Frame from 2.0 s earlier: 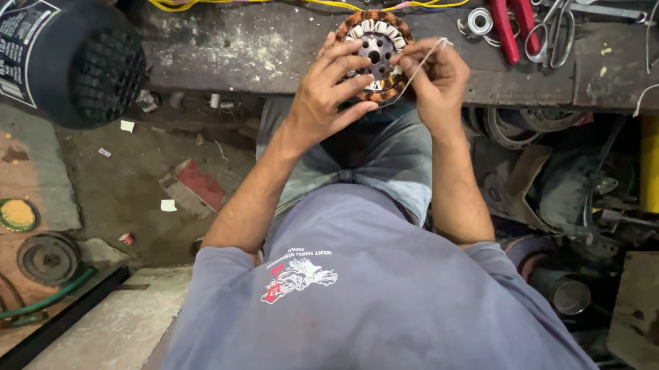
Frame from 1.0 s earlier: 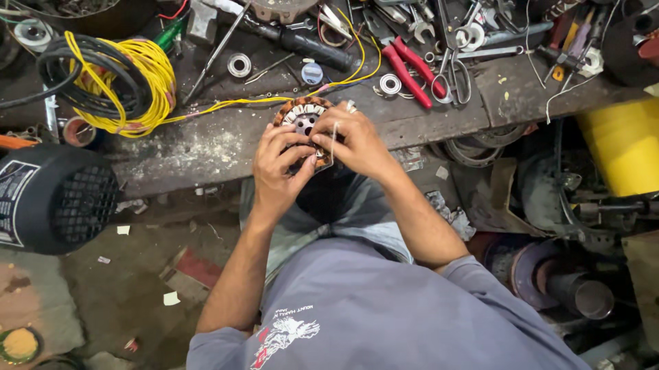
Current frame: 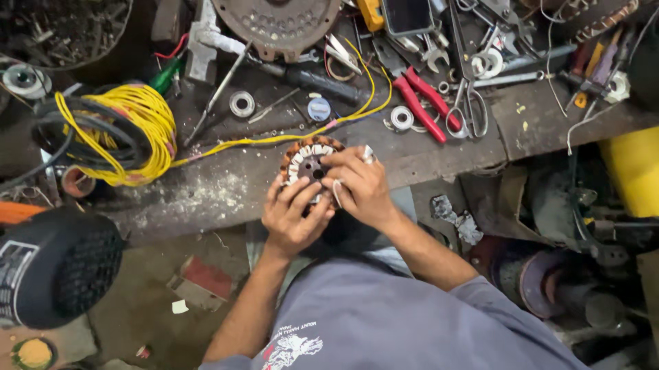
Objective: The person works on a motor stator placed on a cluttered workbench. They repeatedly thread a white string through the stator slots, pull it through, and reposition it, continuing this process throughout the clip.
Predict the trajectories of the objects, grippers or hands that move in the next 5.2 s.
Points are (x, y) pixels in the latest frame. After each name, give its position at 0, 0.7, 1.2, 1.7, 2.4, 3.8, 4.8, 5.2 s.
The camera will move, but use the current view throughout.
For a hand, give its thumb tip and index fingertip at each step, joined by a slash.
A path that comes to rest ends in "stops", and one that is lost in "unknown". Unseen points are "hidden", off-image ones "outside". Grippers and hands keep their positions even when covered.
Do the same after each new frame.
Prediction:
white string: (338, 191) (328, 185) (336, 202) (329, 215) (333, 194) (327, 187) (315, 199) (308, 207)
left hand: (331, 207)/(328, 196) (331, 202)/(325, 189) (328, 214)/(322, 203) (330, 221)/(323, 211) (324, 218)/(319, 212) (331, 191)/(323, 185) (317, 196)/(311, 193) (315, 190)/(310, 187)
right hand: (327, 182)/(332, 178) (321, 176)/(328, 174) (328, 194)/(331, 193) (323, 204)/(320, 188) (329, 187)/(334, 179) (328, 186)/(332, 183) (335, 213)/(341, 205) (336, 213)/(339, 204)

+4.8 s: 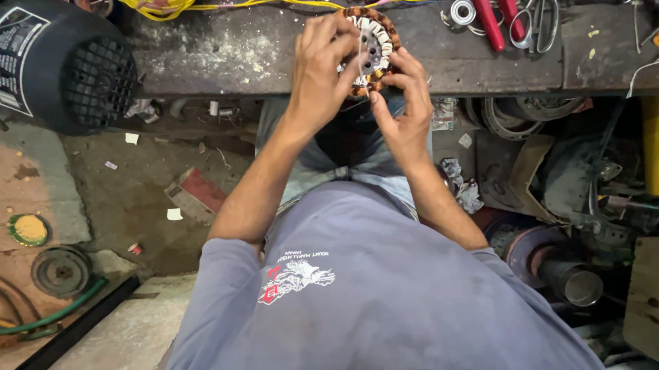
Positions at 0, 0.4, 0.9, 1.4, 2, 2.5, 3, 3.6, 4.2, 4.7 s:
white string: (360, 60) (350, 68) (345, 75) (361, 68) (281, 70) (240, 109) (267, 144) (477, 113) (391, 92) (391, 95)
left hand: (364, 57)/(359, 50) (364, 49)/(360, 39) (366, 56)/(364, 45) (373, 70)/(365, 58) outside (94, 94)/(58, 45) (132, 219)/(138, 190) outside (402, 17)/(399, 11) (357, 46)/(357, 42)
right hand: (375, 92)/(385, 81) (375, 93)/(383, 80) (374, 92)/(381, 79) (374, 93)/(376, 84) (476, 117)/(469, 128) (562, 250)/(563, 260) (396, 150)/(392, 127) (560, 150)/(534, 162) (501, 147)/(507, 149) (416, 127)/(411, 146)

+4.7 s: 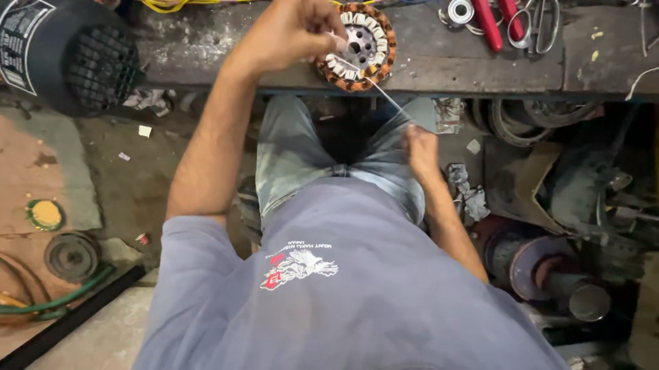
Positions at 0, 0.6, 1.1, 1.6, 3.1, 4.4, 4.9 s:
white string: (383, 95) (412, 113) (433, 117) (435, 133) (367, 120) (408, 136) (385, 132)
left hand: (343, 45)/(343, 41) (352, 72)/(353, 65) (366, 101)/(362, 72) (366, 97)/(361, 79) (396, 183)/(403, 137) (320, 98)/(317, 70) (333, 108)/(325, 108)
right hand: (412, 127)/(407, 146) (444, 149)/(433, 166) (495, 148)/(472, 148) (573, 169)/(541, 177) (402, 153)/(403, 152) (508, 143)/(502, 140) (442, 156)/(439, 153)

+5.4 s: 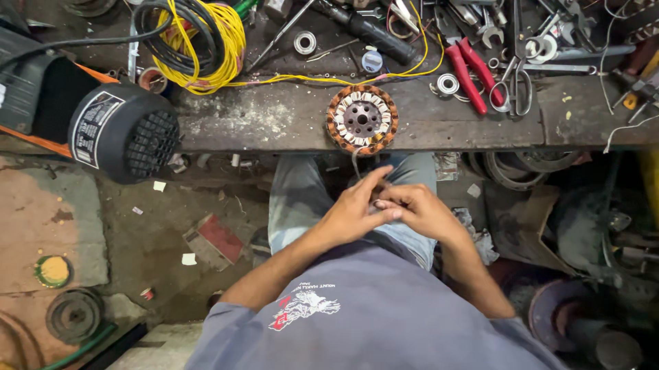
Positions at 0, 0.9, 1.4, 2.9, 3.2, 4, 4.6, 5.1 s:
white string: (357, 170) (347, 167) (345, 166) (340, 166) (342, 165) (403, 102) (407, 123) (344, 150)
thin copper wire needle: hidden hidden (355, 190) (356, 192) (349, 204) hidden hidden hidden
left hand: (397, 209)/(390, 170) (387, 221)/(384, 186) (333, 180)/(329, 181) (340, 188)/(328, 193) (353, 205)/(343, 194) (360, 156)/(345, 113) (358, 149)/(351, 128) (352, 187)/(350, 178)
right hand: (387, 206)/(383, 200) (378, 219)/(375, 208) (381, 207)/(375, 199) (379, 190)/(376, 184) (392, 175)/(391, 170) (404, 132)/(407, 126) (402, 138)/(402, 136) (355, 216)/(353, 211)

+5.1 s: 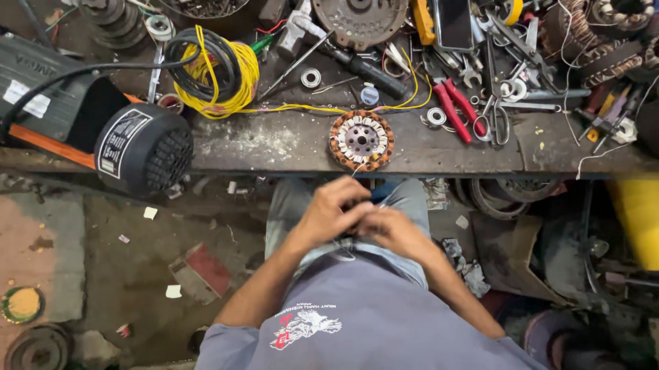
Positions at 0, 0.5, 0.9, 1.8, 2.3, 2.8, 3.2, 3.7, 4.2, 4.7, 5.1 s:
white string: (355, 173) (355, 182) (381, 160) (311, 122) (404, 156) (387, 178) (383, 202) (386, 188) (383, 189) (356, 135) (347, 176)
thin copper wire needle: hidden (372, 199) (381, 175) (398, 128) hidden hidden hidden hidden hidden (396, 146) (391, 147)
left hand: (365, 206)/(363, 197) (369, 202)/(364, 203) (361, 166)/(354, 164) (301, 124)/(303, 120) (366, 160)/(357, 151) (372, 176)/(374, 169) (379, 182)/(381, 173) (379, 188)/(376, 179) (366, 196)/(370, 183) (331, 129)/(331, 131) (339, 137)/(335, 140)
right hand: (364, 236)/(362, 231) (378, 200)/(377, 195) (405, 146)/(406, 145) (402, 148)/(403, 143) (403, 153)/(411, 151) (390, 178)/(394, 173) (389, 183)/(392, 179) (391, 186)/(393, 185) (380, 200)/(376, 194) (404, 152)/(411, 148) (386, 149)/(391, 149)

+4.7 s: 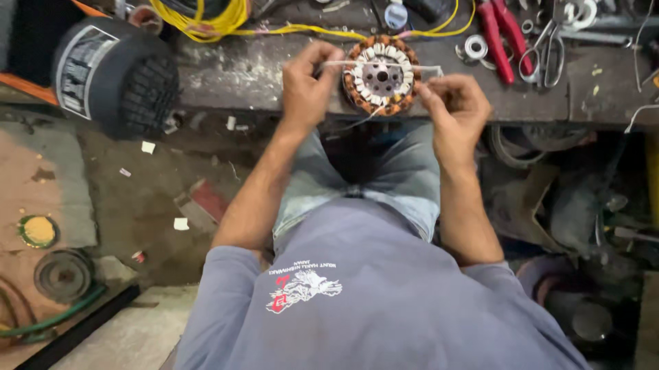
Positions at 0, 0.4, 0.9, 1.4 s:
white string: (371, 66) (356, 117) stops
thin copper wire needle: (418, 82) (412, 83) (405, 84) (399, 92)
left hand: (341, 55)/(340, 59) (350, 67)/(345, 71) (365, 78)/(355, 82) (367, 77)/(353, 85)
right hand: (427, 91)/(436, 86) (405, 86)/(412, 86) (396, 84)/(403, 82) (392, 94)/(399, 87)

